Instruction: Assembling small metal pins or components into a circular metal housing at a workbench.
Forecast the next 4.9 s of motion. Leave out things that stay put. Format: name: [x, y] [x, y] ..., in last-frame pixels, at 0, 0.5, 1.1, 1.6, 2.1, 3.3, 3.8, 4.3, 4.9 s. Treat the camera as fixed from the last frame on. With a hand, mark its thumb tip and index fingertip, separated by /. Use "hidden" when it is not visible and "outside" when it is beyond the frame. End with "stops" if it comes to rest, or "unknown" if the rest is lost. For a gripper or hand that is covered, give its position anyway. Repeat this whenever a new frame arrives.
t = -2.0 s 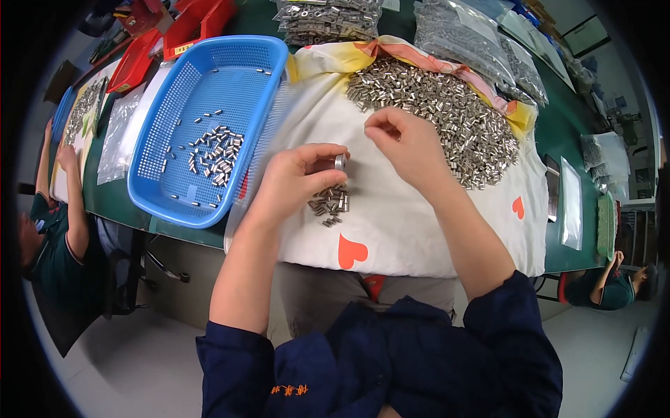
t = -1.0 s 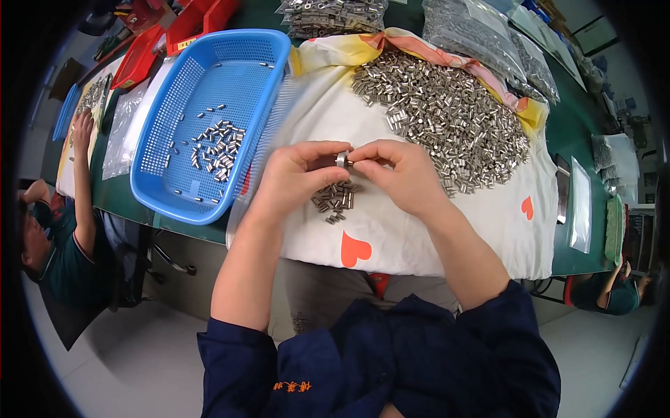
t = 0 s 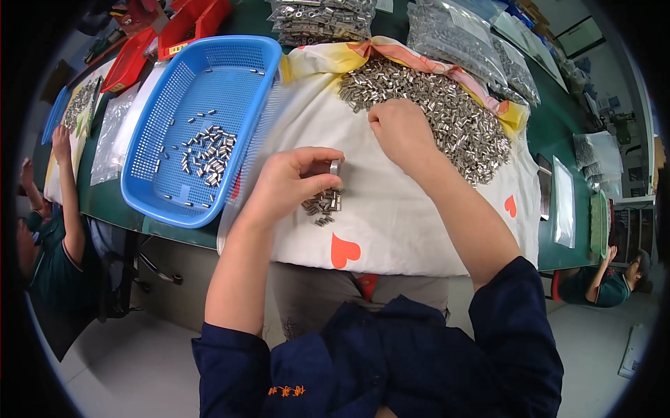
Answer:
left hand: [332, 182]/[339, 159] [329, 168]/[330, 143] [331, 175]/[332, 151] [331, 183]/[338, 160] [328, 173]/[329, 146] [330, 179]/[335, 155] [328, 178]/[335, 155] [325, 177]/[330, 151] [329, 173]/[328, 150]
right hand: [377, 124]/[378, 122] [342, 163]/[341, 159] [343, 165]/[344, 158] [362, 109]/[363, 109] [344, 164]/[341, 158] [388, 128]/[388, 126] [375, 122]/[380, 119] [363, 142]/[364, 143] [344, 164]/[344, 160]

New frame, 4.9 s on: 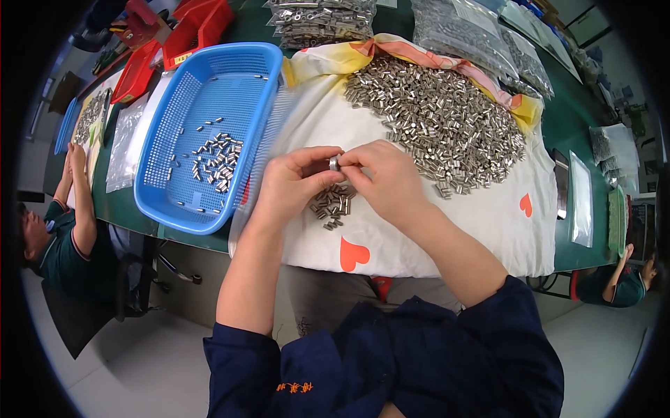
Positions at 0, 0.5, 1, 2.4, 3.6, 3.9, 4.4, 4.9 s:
small metal pin: hidden hidden hidden [370, 116] [344, 166] hidden hidden hidden
right hand: [351, 166]/[352, 162] [380, 112]/[382, 110] [377, 118]/[375, 117] [371, 117]/[372, 117] [351, 166]/[351, 161] [395, 127]/[393, 124] [391, 131]/[390, 127] [349, 166]/[348, 159]

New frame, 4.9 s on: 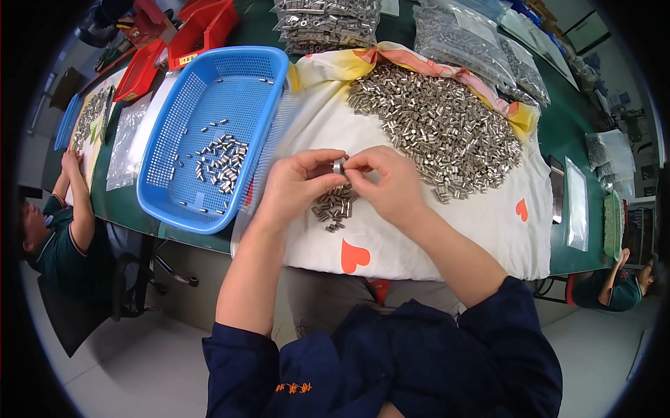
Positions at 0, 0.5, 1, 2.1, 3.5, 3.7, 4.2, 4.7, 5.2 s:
right hand: [352, 170]/[350, 163] [388, 144]/[385, 138] [388, 135]/[391, 135] [365, 170]/[367, 166] [355, 173]/[356, 167] [355, 174]/[357, 170] [365, 162]/[365, 156] [386, 123]/[387, 125] [354, 168]/[353, 164]

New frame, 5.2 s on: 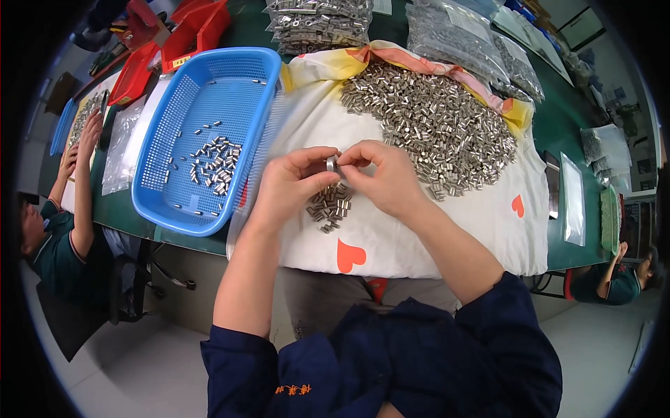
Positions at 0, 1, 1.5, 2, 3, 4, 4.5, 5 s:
right hand: [347, 168]/[347, 164] [351, 170]/[354, 163] [388, 133]/[390, 132] [351, 164]/[348, 157] [386, 143]/[387, 139] [346, 170]/[345, 165] [350, 171]/[351, 166] [386, 123]/[386, 125]

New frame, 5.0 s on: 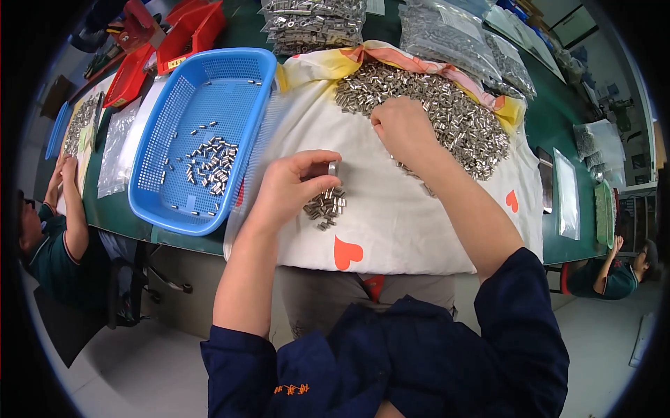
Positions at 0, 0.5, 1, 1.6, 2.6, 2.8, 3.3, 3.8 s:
right hand: [378, 122]/[378, 124] [341, 169]/[339, 163] [349, 162]/[349, 156] [390, 149]/[391, 150] [339, 171]/[340, 168] [342, 170]/[344, 166] [384, 129]/[385, 129] [383, 138]/[382, 136]

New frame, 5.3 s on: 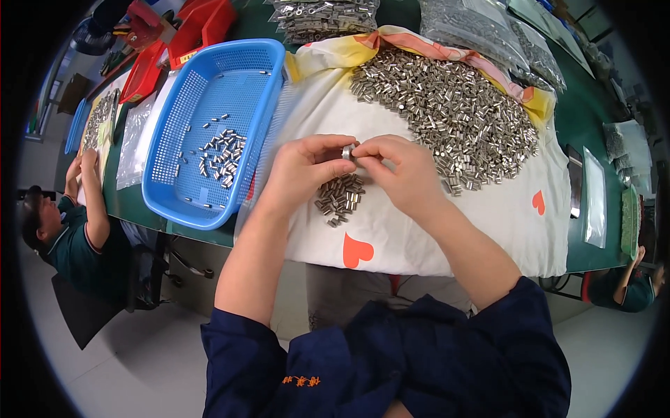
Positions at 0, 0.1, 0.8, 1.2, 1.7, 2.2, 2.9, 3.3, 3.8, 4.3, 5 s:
silver metal ring: [348, 153] [351, 155] [349, 158] [350, 157] [352, 158] [352, 159] [353, 155] [353, 152] [354, 153] [356, 159] [371, 174]
small metal pin: hidden hidden hidden hidden hidden hidden [377, 149] [360, 151] hidden hidden hidden
left hand: [347, 168]/[351, 142] [350, 169]/[353, 144] [345, 174]/[353, 148] [346, 170]/[353, 146] [352, 171]/[354, 146] [352, 172]/[355, 147] [354, 168]/[357, 145] [354, 164]/[356, 141] [357, 165]/[357, 142] [353, 175]/[360, 151] [369, 187]/[377, 164]
right hand: [364, 161]/[365, 155] [366, 161]/[367, 155] [412, 148]/[410, 146] [407, 141]/[408, 141] [364, 165]/[367, 160] [385, 146]/[385, 139] [382, 147]/[383, 144] [365, 149]/[365, 149] [365, 159]/[367, 153] [415, 138]/[416, 133] [411, 142]/[409, 139]

